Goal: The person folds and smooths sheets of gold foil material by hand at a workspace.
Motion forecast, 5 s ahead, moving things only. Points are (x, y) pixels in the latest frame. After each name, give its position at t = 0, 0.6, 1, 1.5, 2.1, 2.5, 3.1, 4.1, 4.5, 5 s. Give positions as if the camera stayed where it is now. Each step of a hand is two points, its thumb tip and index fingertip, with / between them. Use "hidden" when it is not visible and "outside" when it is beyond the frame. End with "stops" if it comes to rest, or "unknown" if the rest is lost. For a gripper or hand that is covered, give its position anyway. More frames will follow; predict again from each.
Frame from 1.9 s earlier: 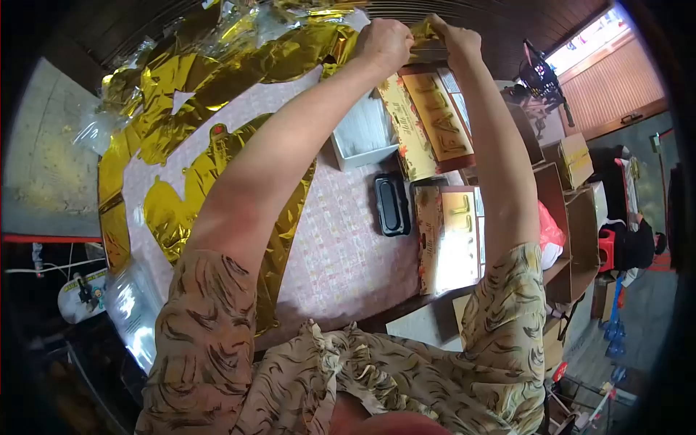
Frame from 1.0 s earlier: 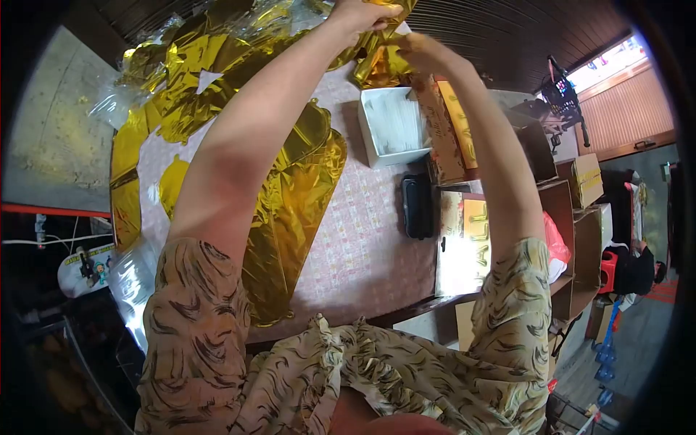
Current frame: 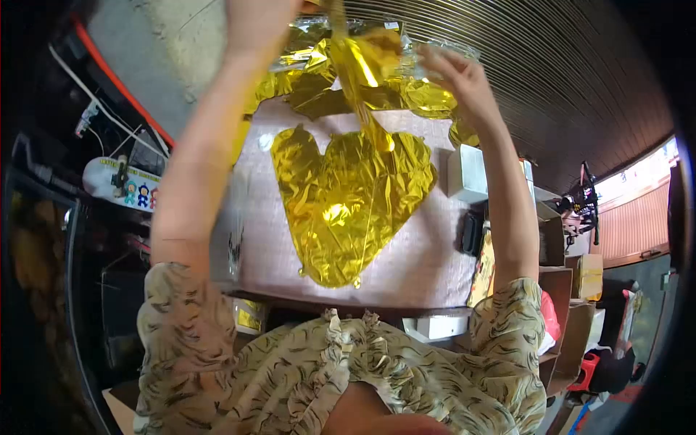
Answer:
gold foil balloon: (361, 67) (415, 160) (392, 174) (400, 177) (352, 205) (350, 211) (342, 213) (350, 211) stops
left hand: outside (426, 179)/(401, 133) (315, 162)/(311, 146) (313, 80)/(316, 85) (328, 139)/(330, 142) (326, 143)/(323, 145) (320, 177)/(322, 173) (320, 178)/(319, 170) (326, 184)/(325, 172) (326, 185)/(326, 173)
right hand: (430, 61)/(428, 55) (429, 42)/(433, 42) (515, 37)/(522, 29) (398, 302)/(389, 272) (336, 281)/(329, 271) (344, 278)/(337, 264) (310, 308)/(315, 267) (335, 219)/(348, 195) stops

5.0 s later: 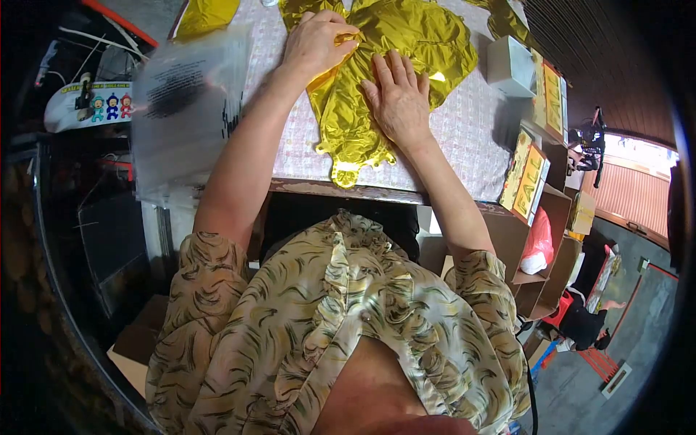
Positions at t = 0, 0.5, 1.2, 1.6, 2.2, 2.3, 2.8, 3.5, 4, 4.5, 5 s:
V-shaped gold foil balloon: (321, 87) (318, 45) (323, 53) (332, 53) (337, 49) (336, 50) hidden hidden hidden hidden hidden
left hand: (353, 43)/(353, 30) (313, 29)/(295, 25) (337, 54)/(305, 36) (336, 76)/(291, 41) (346, 57)/(295, 45) (346, 56)/(295, 45) (345, 57)/(338, 33) (354, 30)/(357, 22) (353, 35)/(360, 22) (351, 31)/(357, 10) (358, 25)/(371, 1)

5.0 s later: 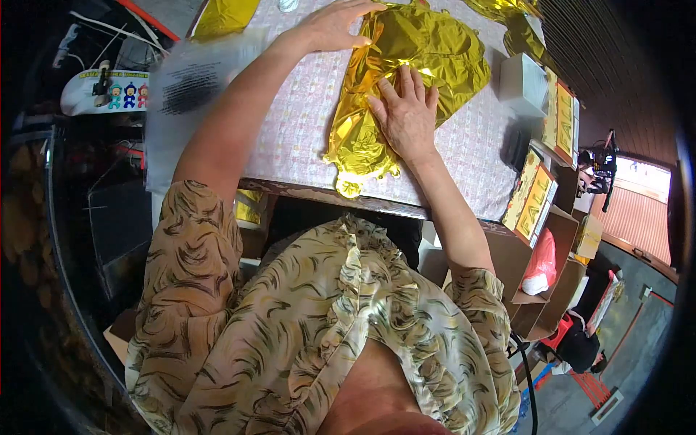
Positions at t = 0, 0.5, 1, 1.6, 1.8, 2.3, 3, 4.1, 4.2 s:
gold foil balloon: (398, 83) (397, 87) (394, 87) (389, 91) (390, 95) (390, 94) (397, 83) stops
left hand: (371, 36)/(385, 12) (368, 45)/(379, 26) (369, 46)/(377, 26) (367, 45)/(377, 26) (368, 45)/(379, 26) (369, 45)/(380, 27) (369, 26)/(379, 23) (369, 28)/(377, 13) (368, 25)/(377, 13)
right hand: (371, 100)/(382, 76) (370, 99)/(384, 74) (365, 110)/(369, 88) (350, 142)/(337, 123) (350, 131)/(336, 99) (344, 145)/(333, 109) (342, 156)/(330, 122) (346, 134)/(344, 92) (345, 136)/(342, 94)

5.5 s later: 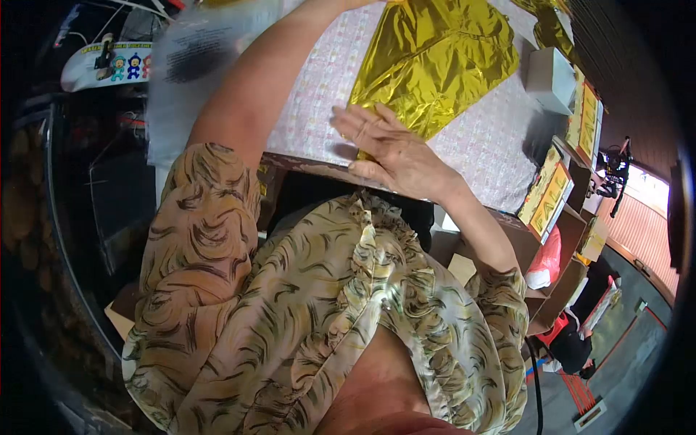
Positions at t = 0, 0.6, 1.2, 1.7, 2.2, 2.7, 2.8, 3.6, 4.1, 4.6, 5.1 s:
gold foil balloon: (422, 67) (429, 61) (438, 66) (425, 73) (425, 78) (422, 76) (421, 74) (419, 76) (417, 73) stops
left hand: outside outside (442, 24)/(445, 8) (441, 30)/(446, 9) (443, 31)/(458, 20) (441, 31)/(454, 23) (441, 32)/(454, 24) (441, 29)/(450, 21) (442, 28)/(445, 16) outside (443, 37)/(450, 22)
right hand: (353, 171)/(339, 115) (367, 133)/(365, 85) (365, 133)/(366, 85) (497, 41)/(510, 41) (495, 24)/(509, 34) outside (489, 22)/(481, 8) (477, 44)/(462, 22) (469, 45)/(459, 24) stops

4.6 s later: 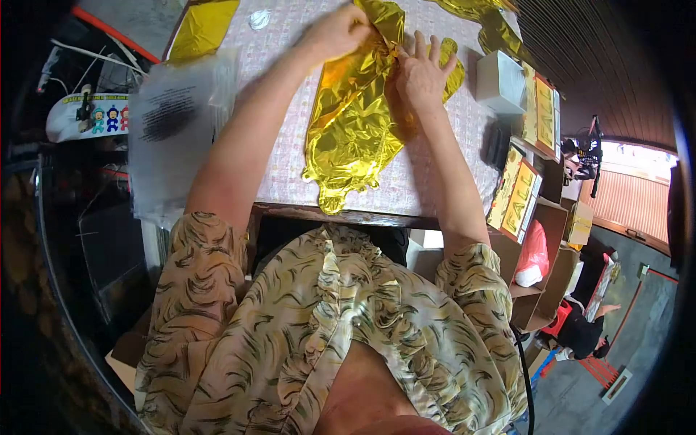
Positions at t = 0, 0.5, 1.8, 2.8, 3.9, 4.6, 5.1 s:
gold foil balloon: (365, 100) (365, 105) (369, 111) (367, 108) (373, 115) (366, 109) (360, 109)
left hand: (362, 25)/(361, 20) (386, 66)/(391, 50) (387, 67)/(385, 46) (388, 68)/(387, 55) (388, 68)/(392, 52) (383, 70)/(397, 55) (371, 67)/(384, 57)
right hand: (409, 67)/(401, 47) (410, 65)/(399, 45) (397, 55)/(399, 35) (360, 22)/outside (441, 45)/(451, 42) (425, 45)/(431, 50) (398, 80)/(412, 62)

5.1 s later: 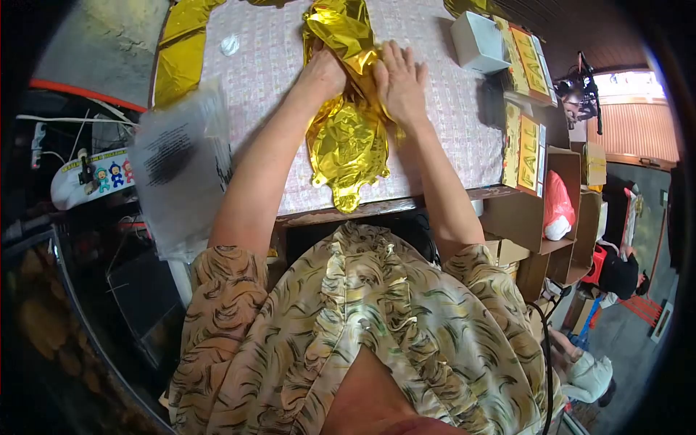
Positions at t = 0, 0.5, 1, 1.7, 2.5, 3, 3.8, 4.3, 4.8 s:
left hand: (347, 60)/(357, 47) (349, 64)/(360, 42) (333, 41)/(336, 36) (372, 36)/(367, 32) (372, 37)/(369, 31) (372, 37)/(369, 31) stops
right hand: (376, 66)/(385, 45) (359, 67)/(371, 44) (356, 68)/(370, 45) (341, 74)/(356, 42) (338, 225)/(305, 197) (382, 81)/(385, 84) (347, 81)/(370, 45) (328, 126)/(327, 82) (341, 151)/(315, 120)

